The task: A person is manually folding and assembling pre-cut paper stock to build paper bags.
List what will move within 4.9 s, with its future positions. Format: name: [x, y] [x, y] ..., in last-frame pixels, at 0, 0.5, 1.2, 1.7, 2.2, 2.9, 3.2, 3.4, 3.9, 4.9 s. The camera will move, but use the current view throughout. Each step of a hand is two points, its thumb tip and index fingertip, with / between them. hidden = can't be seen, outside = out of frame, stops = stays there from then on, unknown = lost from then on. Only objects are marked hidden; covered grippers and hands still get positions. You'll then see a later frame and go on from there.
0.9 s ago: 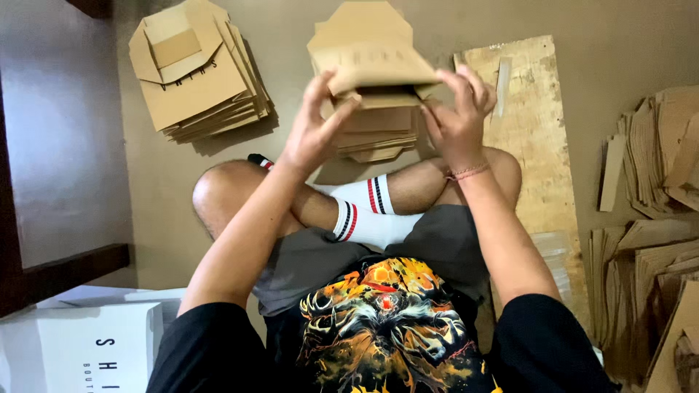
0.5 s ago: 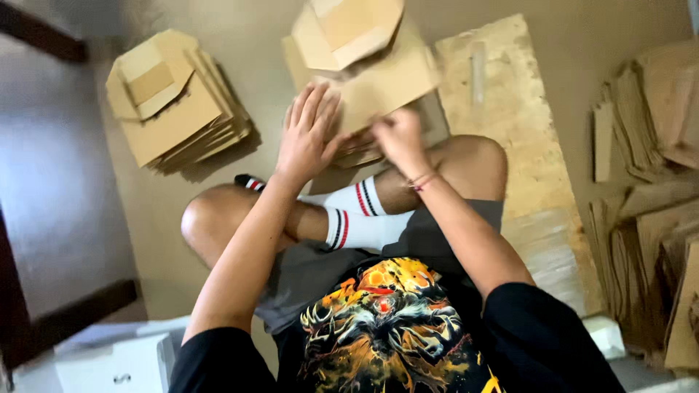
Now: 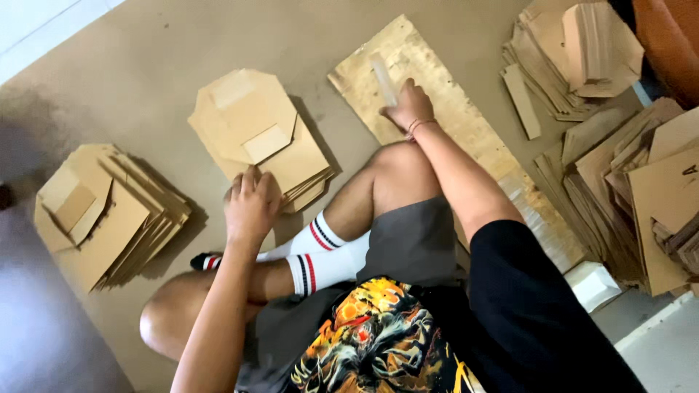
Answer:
brown paper bag with folded base: [253, 133] [246, 128] [262, 125] [252, 132] [253, 130] [234, 142] [162, 156] [73, 198] [101, 207] [101, 207]
narrow translucent strip: [383, 80] [318, 136] hidden hidden hidden hidden hidden hidden hidden hidden
bunch of translucent strips: [511, 191] [511, 191] [511, 191] [511, 191] [511, 191] [511, 191] [511, 191] [511, 191] [511, 191] [502, 213]
left hand: [281, 199]/[268, 173] [265, 186]/[267, 177] [269, 194]/[267, 190] [260, 192]/[255, 181] [269, 198]/[249, 175] [208, 188]/[158, 176] [151, 221]/[119, 206] [71, 260]/[41, 262] [223, 209]/[212, 188] [278, 214]/[274, 203]
right hand: [384, 111]/[404, 94] [342, 139]/[340, 115] [303, 166]/[309, 164] [294, 177]/[294, 175] [282, 200]/[292, 178] [286, 183]/[275, 165] [297, 200]/[291, 195] [369, 178]/[379, 182] [488, 208]/[510, 189] [478, 238]/[515, 188]

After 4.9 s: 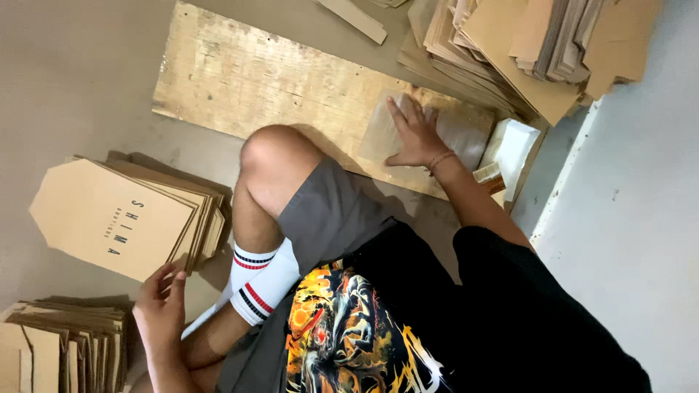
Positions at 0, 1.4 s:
bunch of translucent strips: [391, 131] [247, 69]
right hand: [386, 167]/[387, 100] [257, 99]/[214, 62]

